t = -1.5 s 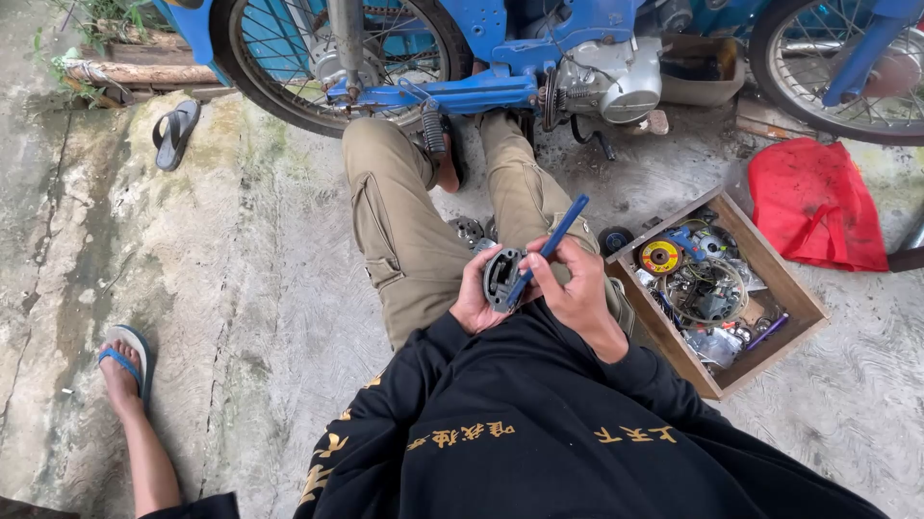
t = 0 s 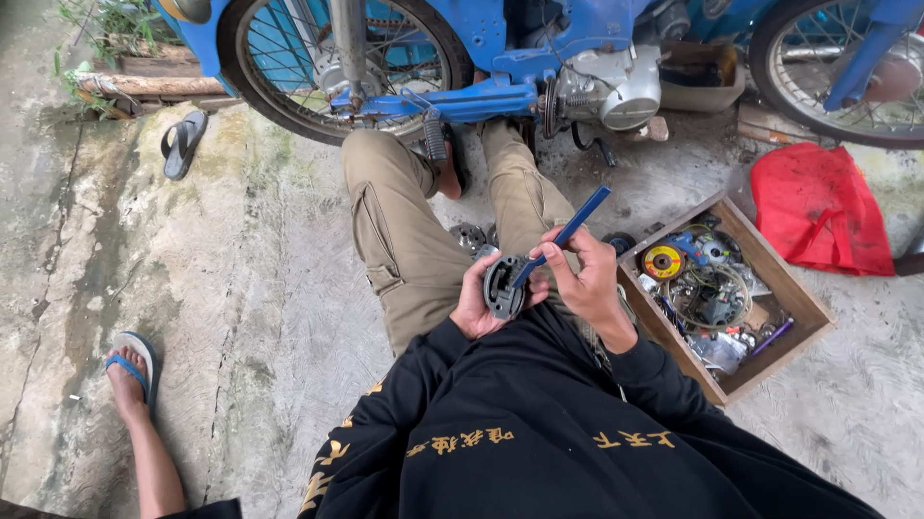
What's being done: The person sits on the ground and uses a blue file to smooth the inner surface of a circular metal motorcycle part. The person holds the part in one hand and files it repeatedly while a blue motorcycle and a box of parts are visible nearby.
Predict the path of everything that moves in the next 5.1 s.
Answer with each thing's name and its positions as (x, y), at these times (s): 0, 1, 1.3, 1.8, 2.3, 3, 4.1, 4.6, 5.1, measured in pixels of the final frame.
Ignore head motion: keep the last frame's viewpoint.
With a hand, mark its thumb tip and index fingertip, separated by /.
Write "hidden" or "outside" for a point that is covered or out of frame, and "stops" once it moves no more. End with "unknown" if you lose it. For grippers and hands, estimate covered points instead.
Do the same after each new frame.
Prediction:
blue-handled brush (file): (562, 236) (550, 243) (533, 260) (533, 264) (542, 264) (554, 243) stops
right hand: (543, 242)/(541, 242) (537, 247)/(531, 248) (517, 267)/(514, 266) (518, 271)/(513, 269) (526, 272)/(525, 268) (536, 246)/(535, 248) stops

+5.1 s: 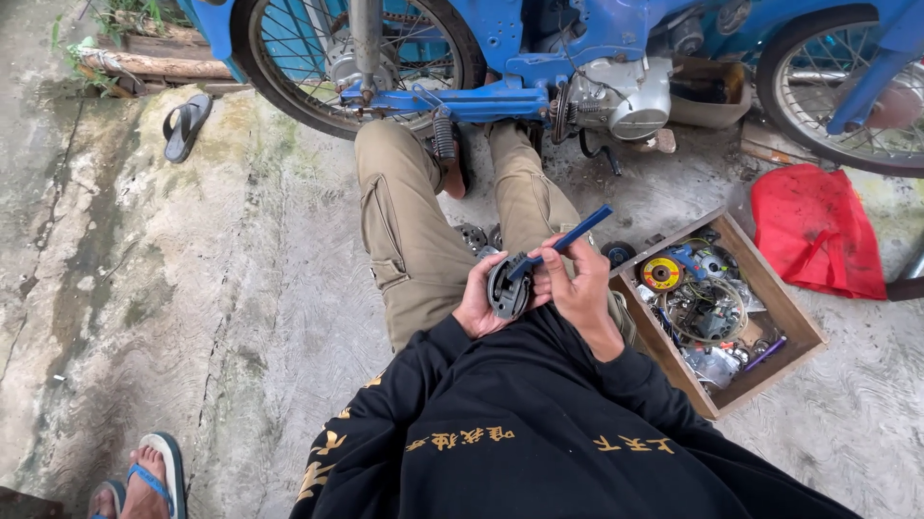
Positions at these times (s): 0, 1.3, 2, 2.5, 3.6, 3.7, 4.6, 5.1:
round gray metal motorcycle part: (508, 287) (507, 285) (506, 281) (508, 282) (508, 281) (516, 284) (499, 277) (493, 276)
blue-handled brush (file): (560, 244) (576, 257) (547, 255) (543, 258) (538, 256) (550, 255) (564, 253) (560, 245)
left hand: (508, 250)/(540, 259) (503, 252)/(540, 262) (499, 250)/(531, 258) (501, 250)/(533, 256) (502, 247)/(532, 253) (506, 253)/(532, 257) (487, 246)/(533, 244) (473, 247)/(523, 235)
right hand: (546, 246)/(544, 247) (551, 263)/(552, 262) (525, 262)/(530, 259) (520, 264)/(523, 262) (517, 258)/(521, 258) (529, 256)/(534, 256) (555, 249)/(549, 253) (553, 239)/(551, 241)

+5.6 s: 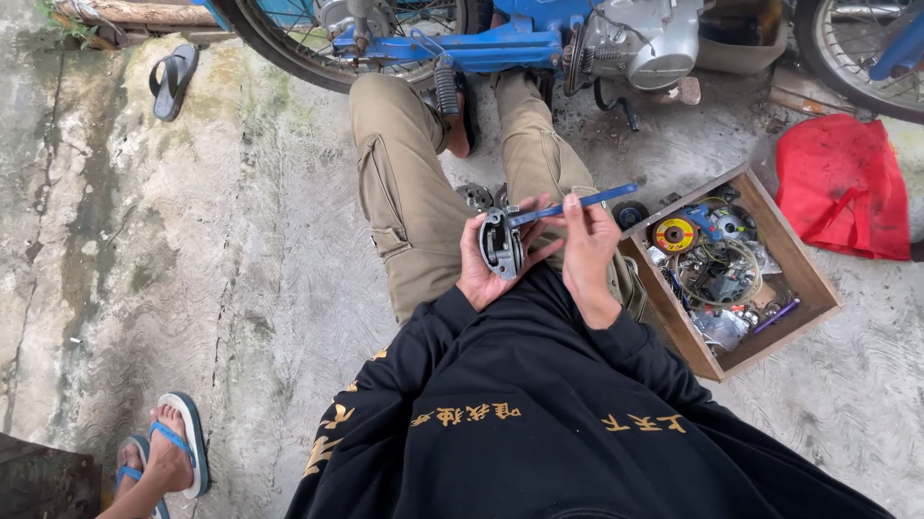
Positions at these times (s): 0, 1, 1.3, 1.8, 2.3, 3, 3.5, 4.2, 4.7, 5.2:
right hand: (571, 197)/(566, 196) (566, 198)/(559, 202) (576, 196)/(569, 198) (590, 195)/(584, 197) (590, 196)/(584, 195) (570, 194)/(565, 191) (576, 194)/(569, 194) (567, 192)/(561, 192) stops

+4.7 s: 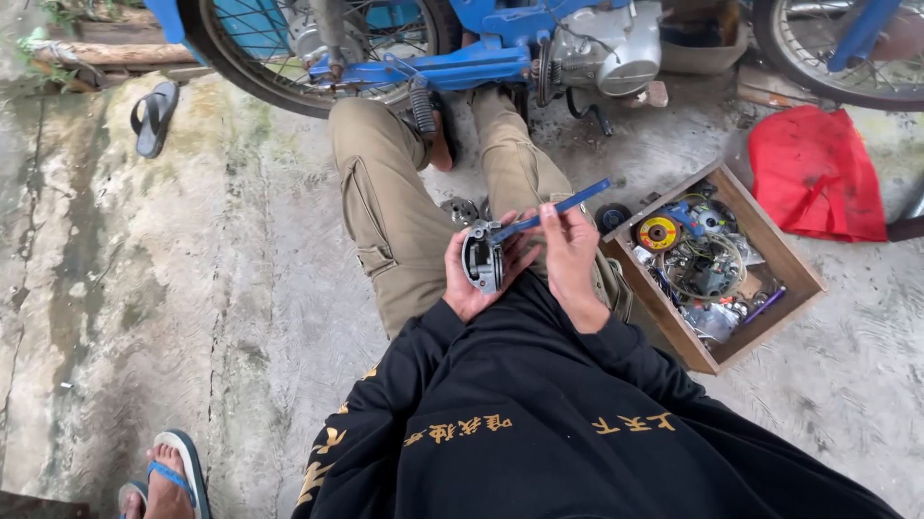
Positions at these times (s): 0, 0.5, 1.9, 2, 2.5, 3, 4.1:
blue-handled brush (file): (550, 211) (546, 211) (530, 215) (523, 221) (526, 231) (536, 226) (554, 222)
left hand: (466, 230)/(513, 211) (465, 235)/(510, 215) (481, 225)/(516, 229) (485, 229)/(514, 231) (488, 234)/(510, 236) (480, 227)/(515, 227) (481, 226)/(519, 225)
right hand: (545, 205)/(538, 204) (538, 203)/(533, 203) (518, 218)/(515, 225) (508, 227)/(507, 229) (509, 238)/(505, 239) (521, 231)/(518, 232) (542, 222)/(534, 229)

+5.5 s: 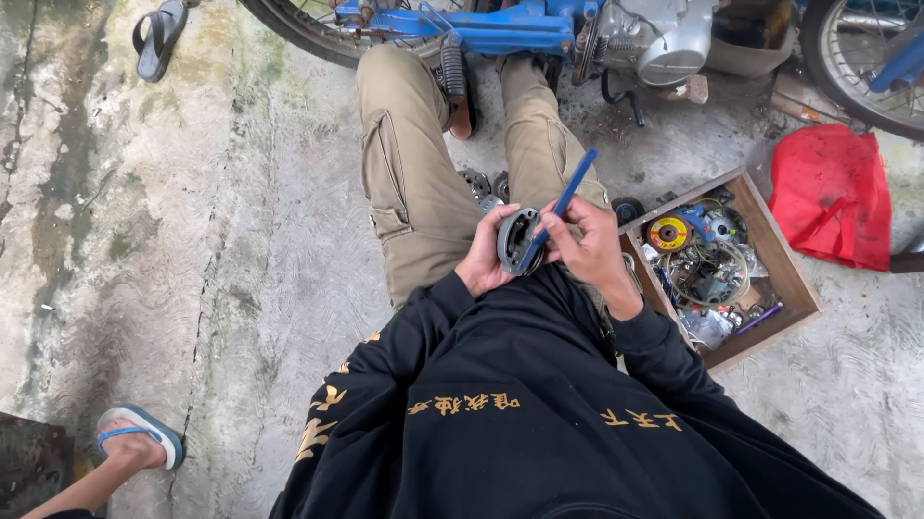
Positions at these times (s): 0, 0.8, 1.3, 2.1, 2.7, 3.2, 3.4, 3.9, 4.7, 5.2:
blue-handled brush (file): (557, 212) (567, 219) (569, 214) (578, 205) (576, 230) (656, 209) (602, 214) (576, 237) (580, 229) (572, 227)
right hand: (546, 210)/(541, 213) (550, 225)/(547, 229) (553, 220)/(548, 224) (561, 211)/(561, 214) (545, 233)/(551, 234) (629, 200)/(625, 201) (573, 213)/(578, 217) (541, 237)/(547, 233) (566, 229)/(555, 224) (556, 232)/(556, 218)

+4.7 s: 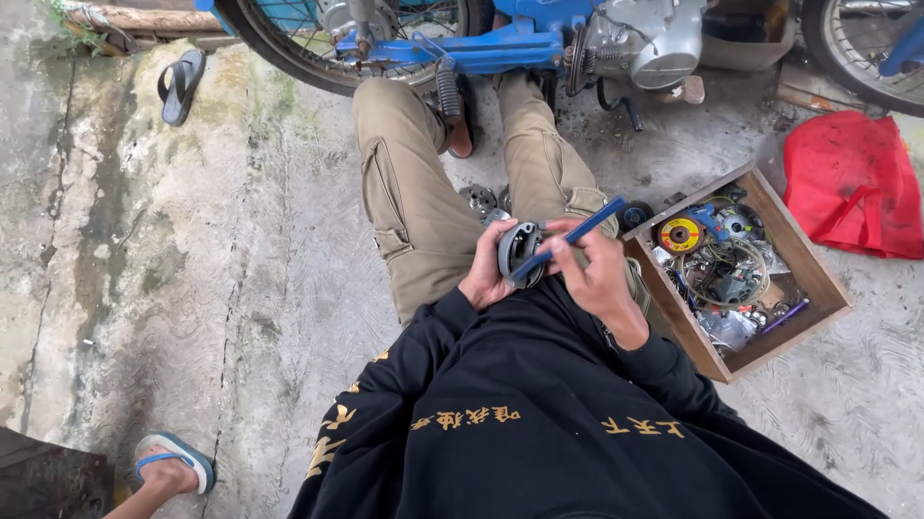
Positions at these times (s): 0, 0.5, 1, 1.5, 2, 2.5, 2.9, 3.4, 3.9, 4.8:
right hand: (555, 238)/(545, 234) (547, 242)/(546, 228) (556, 233)/(555, 228) (558, 229)/(557, 222) (563, 227)/(563, 220) (554, 231)/(550, 223) (541, 248)/(541, 239) (559, 233)/(557, 226) (550, 231)/(548, 227) (540, 245)/(541, 237)

